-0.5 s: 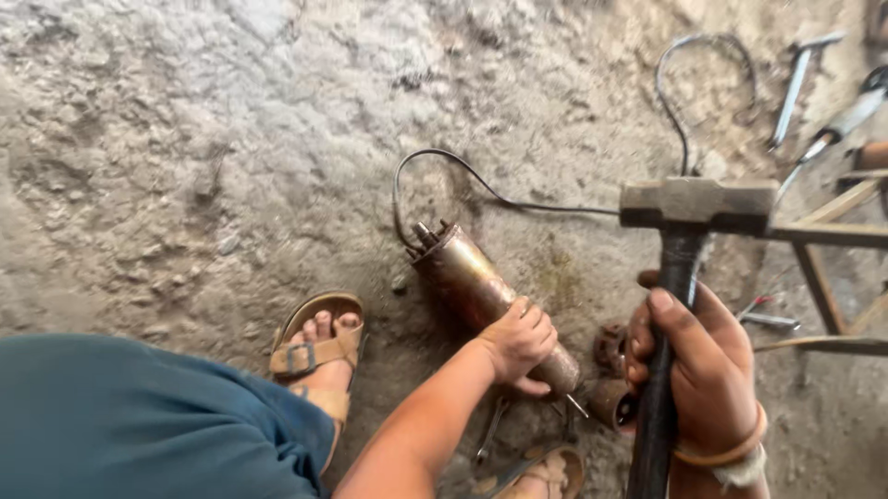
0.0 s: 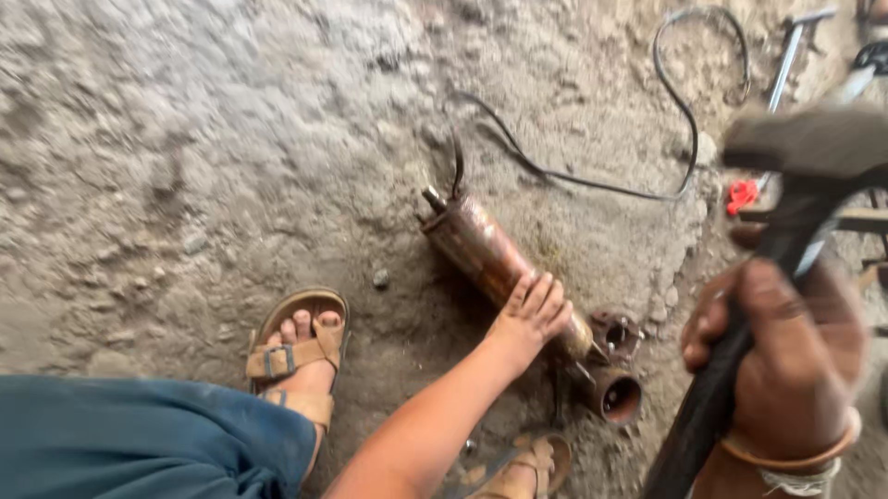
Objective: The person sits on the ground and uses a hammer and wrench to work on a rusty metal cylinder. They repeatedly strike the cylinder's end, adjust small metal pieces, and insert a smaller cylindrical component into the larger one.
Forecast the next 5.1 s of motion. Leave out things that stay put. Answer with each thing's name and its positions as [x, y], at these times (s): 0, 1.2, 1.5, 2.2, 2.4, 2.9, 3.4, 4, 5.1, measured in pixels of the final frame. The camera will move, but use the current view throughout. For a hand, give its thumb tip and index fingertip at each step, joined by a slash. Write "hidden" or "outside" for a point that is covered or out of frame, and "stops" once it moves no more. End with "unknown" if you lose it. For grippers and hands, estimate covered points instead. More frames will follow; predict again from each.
black-handled hammer: [780, 252] [753, 209] [526, 252] [599, 189] [688, 249] [664, 228] [616, 167] [687, 188] [478, 308]
large rusty metal cylinder with cable: [508, 274] [515, 269] [501, 276] [519, 270] [524, 273] [524, 274] [520, 272] [518, 280] [512, 334]
left hand: [545, 327]/[572, 296] [569, 314]/[579, 288] [584, 313]/[592, 288] [582, 286]/[586, 270] [586, 302]/[586, 278] [585, 307]/[590, 281] [574, 306]/[588, 279] [566, 324]/[584, 297] [527, 406]/[543, 392]
right hand: [752, 272]/[731, 257] [744, 179]/[719, 211] [513, 256]/[520, 256] [573, 231]/[579, 216] [616, 218]/[619, 203] [622, 193]/[633, 187] [585, 208]/[595, 200] [635, 226]/[639, 223] [479, 333]/[487, 306]

